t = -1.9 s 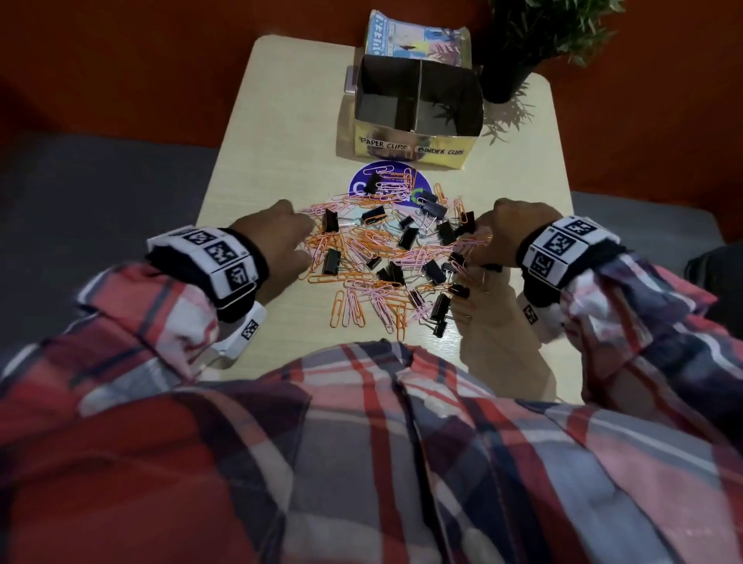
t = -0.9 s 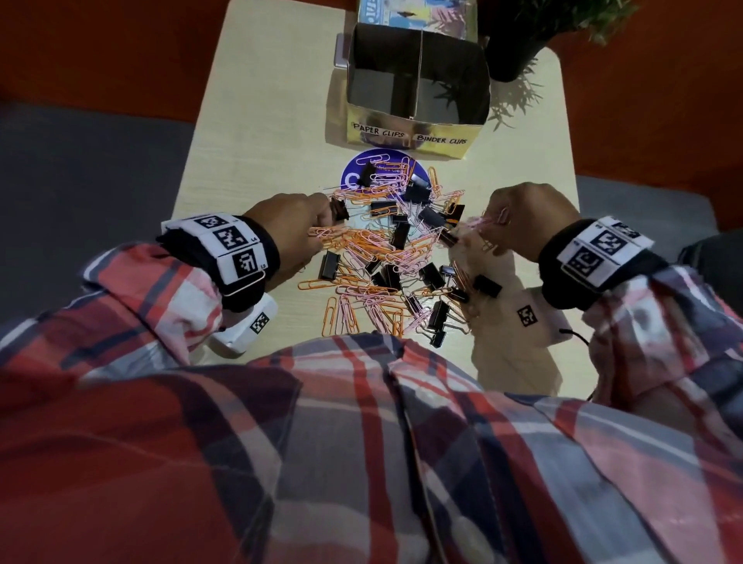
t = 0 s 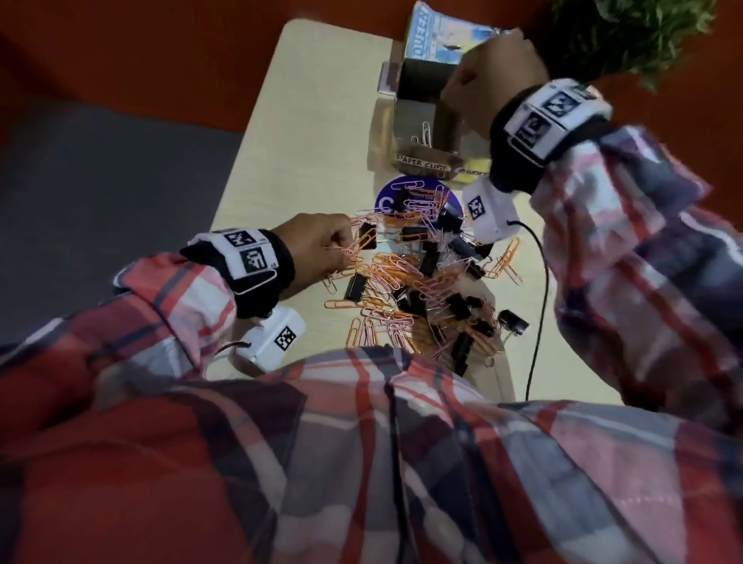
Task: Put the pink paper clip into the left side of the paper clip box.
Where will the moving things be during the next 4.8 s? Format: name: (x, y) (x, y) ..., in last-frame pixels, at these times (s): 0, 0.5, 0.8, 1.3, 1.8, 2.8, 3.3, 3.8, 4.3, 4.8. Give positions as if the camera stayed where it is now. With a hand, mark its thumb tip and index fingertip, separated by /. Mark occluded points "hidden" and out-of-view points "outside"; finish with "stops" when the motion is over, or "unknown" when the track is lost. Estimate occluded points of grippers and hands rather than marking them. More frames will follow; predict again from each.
bunch of orange and pink paper clips: (349, 249) (428, 82) (436, 106) (426, 134) (426, 134) hidden hidden hidden hidden hidden
bunch of orange and pink paper clips: hidden (399, 268) (399, 268) (399, 268) (409, 269) (453, 163) (434, 134) (427, 133) (427, 133) hidden
orange paper clip: hidden hidden hidden hidden hidden hidden (499, 261) (501, 238) (503, 213) (505, 185)
left hand: (352, 258)/(349, 251) (408, 94)/(411, 104) (428, 109)/(425, 105) (398, 268)/(402, 241) (400, 271)/(406, 259) (430, 184)/(432, 183) (427, 121)/(423, 105) (384, 262)/(386, 235) (342, 274)/(340, 229) (353, 271)/(353, 230)
right hand: (459, 80)/(462, 85) (496, 276)/(491, 265) (490, 299)/(489, 269) (482, 293)/(482, 257) (489, 279)/(507, 276) (487, 282)/(504, 268) (510, 297)/(509, 284) (487, 272)/(487, 255) (504, 259)/(505, 252) (506, 185)/(498, 195)

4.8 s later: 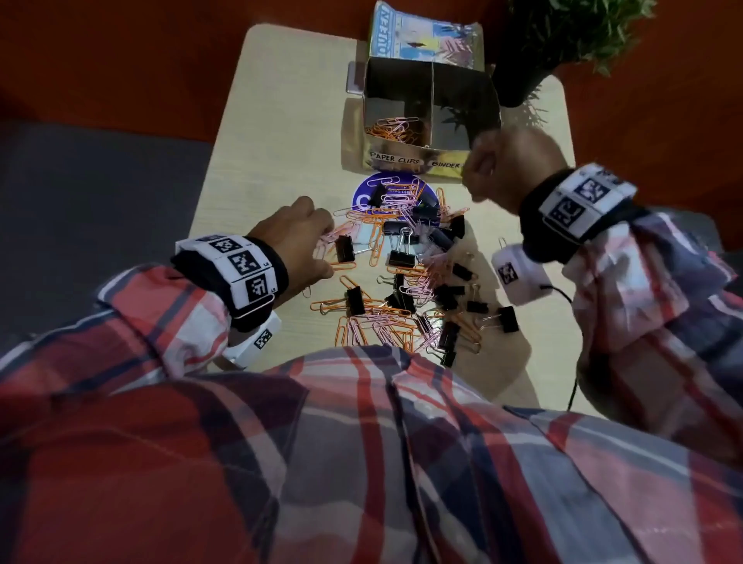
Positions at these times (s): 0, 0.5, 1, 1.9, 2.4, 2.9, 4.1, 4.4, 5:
few pink paper clips: (334, 233) (343, 237) (358, 237) (357, 133) (407, 122) hidden hidden hidden hidden
few pink paper clips: hidden hidden (434, 265) (413, 274) (415, 268) (421, 239) (419, 113) (419, 113) hidden
few orange paper clips: hidden hidden hidden hidden hidden (364, 213) (371, 216) (369, 219) (371, 233)
bunch of pink paper clips: hidden hidden hidden hidden hidden (398, 195) (403, 203) (405, 209) (417, 231)
left hand: (334, 269)/(330, 228) (345, 259)/(350, 227) (349, 246)/(351, 233) (357, 149)/(350, 156) (398, 110)/(399, 105) (305, 279)/(302, 236) (371, 227)/(374, 205) (368, 228)/(375, 209) (363, 241)/(366, 230)
right hand: (474, 173)/(468, 183) (395, 112)/(382, 121) (444, 242)/(447, 240) (409, 283)/(419, 275) (425, 260)/(433, 265) (436, 250)/(433, 255) (411, 229)/(392, 183) (414, 226)/(414, 196) (432, 230)/(436, 221)

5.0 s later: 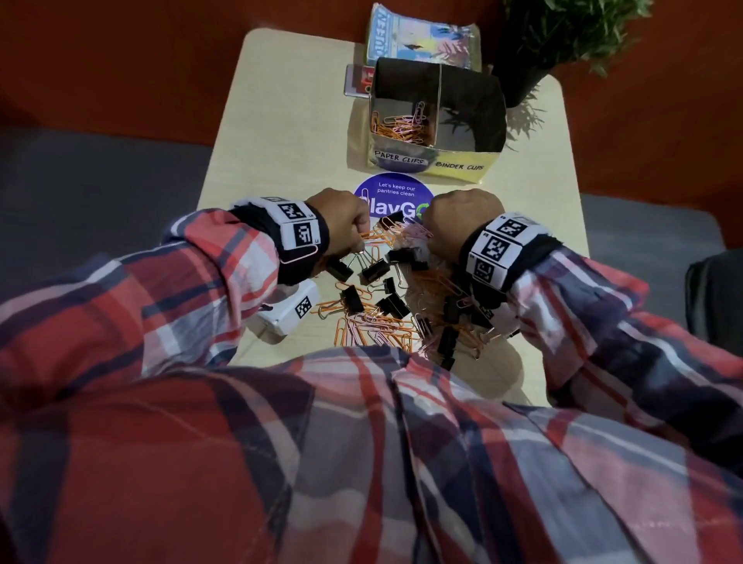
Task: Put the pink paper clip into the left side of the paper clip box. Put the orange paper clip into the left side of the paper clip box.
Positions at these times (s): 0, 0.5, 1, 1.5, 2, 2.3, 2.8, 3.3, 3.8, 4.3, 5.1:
few orange paper clips: (371, 236) (380, 138) (408, 123) hidden hidden hidden hidden hidden hidden hidden hidden
bunch of pink paper clips: (418, 234) (433, 230) (447, 217) (444, 180) (377, 76) (389, 116) (408, 125) hidden hidden hidden hidden
few orange paper clips: hidden hidden hidden hidden hidden hidden hidden (386, 246) (385, 250) (385, 242) (412, 128)
small bunch of pink and orange paper clips: hidden hidden hidden hidden hidden hidden hidden (486, 251) (470, 246) (453, 240) (453, 227)
left hand: (364, 244)/(367, 233) (376, 158)/(379, 153) (411, 129)/(409, 115) (336, 265)/(346, 216) (342, 246)/(358, 220) (331, 273)/(352, 223) (357, 235)/(377, 205) (382, 231)/(397, 230) (379, 255)/(395, 247) (378, 243)/(381, 240) (427, 105)/(413, 105)
right hand: (434, 233)/(437, 223) (436, 241)/(449, 238) (447, 234)/(452, 229) (441, 198)/(450, 200) (396, 85)/(402, 87) (399, 115)/(400, 113) (455, 167)/(457, 159) (523, 245)/(523, 247) (457, 242)/(484, 241) (464, 248)/(477, 241) (458, 238)/(464, 244)

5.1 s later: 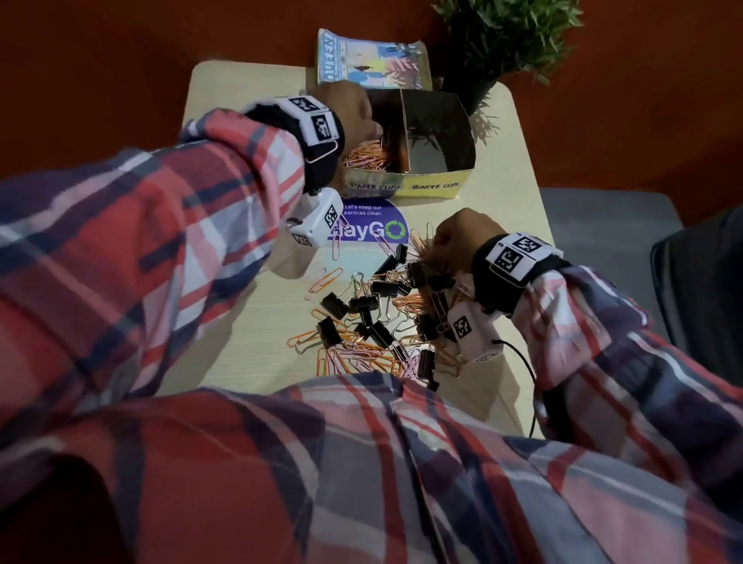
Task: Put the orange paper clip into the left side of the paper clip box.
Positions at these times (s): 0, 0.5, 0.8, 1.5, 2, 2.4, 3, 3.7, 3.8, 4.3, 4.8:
small bunch of pink and orange paper clips: (423, 243) (428, 237) (433, 223) (354, 139) (362, 150) hidden hidden hidden hidden hidden hidden
pink paper clips: hidden hidden hidden hidden (383, 245) (383, 245) (376, 245) (375, 246) (374, 246) (392, 164) (373, 154)
left hand: (381, 128)/(367, 129) (333, 287)/(348, 233) (336, 262)/(346, 243) (332, 246)/(338, 232) (319, 271)/(328, 263) (355, 280)/(370, 239) (369, 254)/(383, 227) (366, 248)/(361, 240) (365, 246)/(361, 240) (377, 164)/(379, 161) (350, 173)/(350, 168)
right hand: (428, 253)/(435, 257) (430, 250)/(439, 256) (446, 242)/(452, 241) (367, 129)/(379, 108) (434, 263)/(449, 259) (411, 301)/(423, 276) (416, 288)/(415, 278) (409, 292)/(417, 277) (412, 286)/(414, 273) (407, 302)/(421, 283) (407, 290)/(430, 279)

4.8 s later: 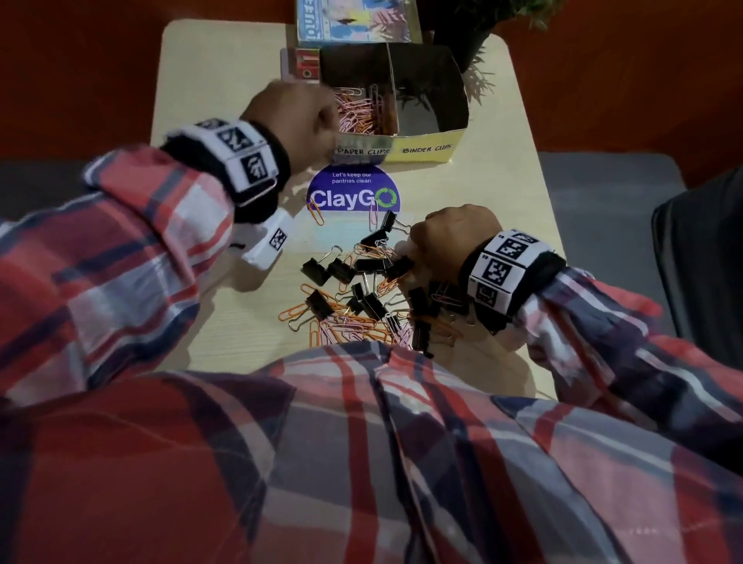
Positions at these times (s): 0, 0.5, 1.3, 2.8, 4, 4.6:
orange paper clip: hidden (436, 204) (347, 69) hidden hidden hidden
black binder clip: (374, 238) (374, 238) hidden (360, 204) hidden (360, 204)
left hand: (335, 135)/(335, 130) (356, 219)/(386, 197) (342, 235)/(372, 217) (337, 233)/(339, 230) (383, 266)/(394, 244) (368, 267)/(380, 248)
right hand: (400, 258)/(423, 247) (439, 204)/(436, 208) (367, 73)/(358, 80) (456, 291)/(434, 270) (436, 279)/(438, 287) (380, 68)/(379, 80)

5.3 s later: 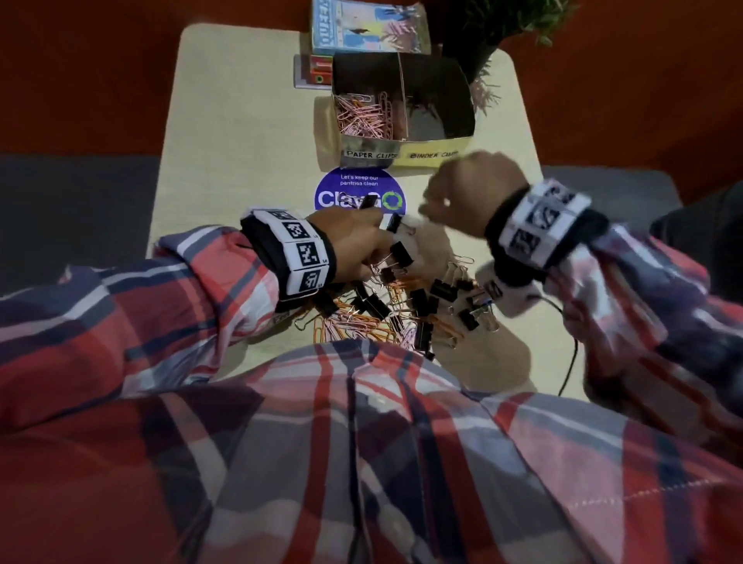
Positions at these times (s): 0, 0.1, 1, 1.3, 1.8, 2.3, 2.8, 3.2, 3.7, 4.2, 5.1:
pink paper clip: hidden hidden (349, 208) (373, 87) hidden hidden hidden hidden hidden hidden hidden
pink paper clip: hidden hidden hidden hidden (406, 243) (381, 108) hidden hidden hidden hidden hidden
black binder clip: (303, 271) (303, 271) (303, 271) (303, 271) (303, 271) (285, 280) (256, 268) (232, 259) stops
pair of black binder clips: hidden hidden (321, 299) (321, 299) (321, 299) (321, 299) (321, 299) (328, 296) (301, 269) (280, 253) (280, 253)
small cluster of black binder clips: hidden hidden (350, 292) (350, 292) (350, 292) (350, 292) (350, 292) (360, 303) (401, 278) hidden hidden
left hand: (374, 272)/(382, 254) (374, 272)/(377, 260) (353, 210)/(351, 205) (365, 99)/(366, 97) (333, 164)/(343, 155) (293, 275)/(297, 263) (316, 314)/(324, 266) (332, 311)/(332, 281) (305, 286)/(303, 261) (323, 314)/(336, 281) (357, 309)/(352, 289)
right hand: (416, 203)/(430, 203) (409, 259)/(430, 257) (394, 269)/(401, 268) (390, 266)/(396, 266) (408, 255)/(412, 258) (388, 108)/(390, 118) (365, 113)/(374, 121) (347, 310)/(341, 283) (390, 275)/(395, 282) (356, 301)/(348, 286) (402, 254)/(418, 255)

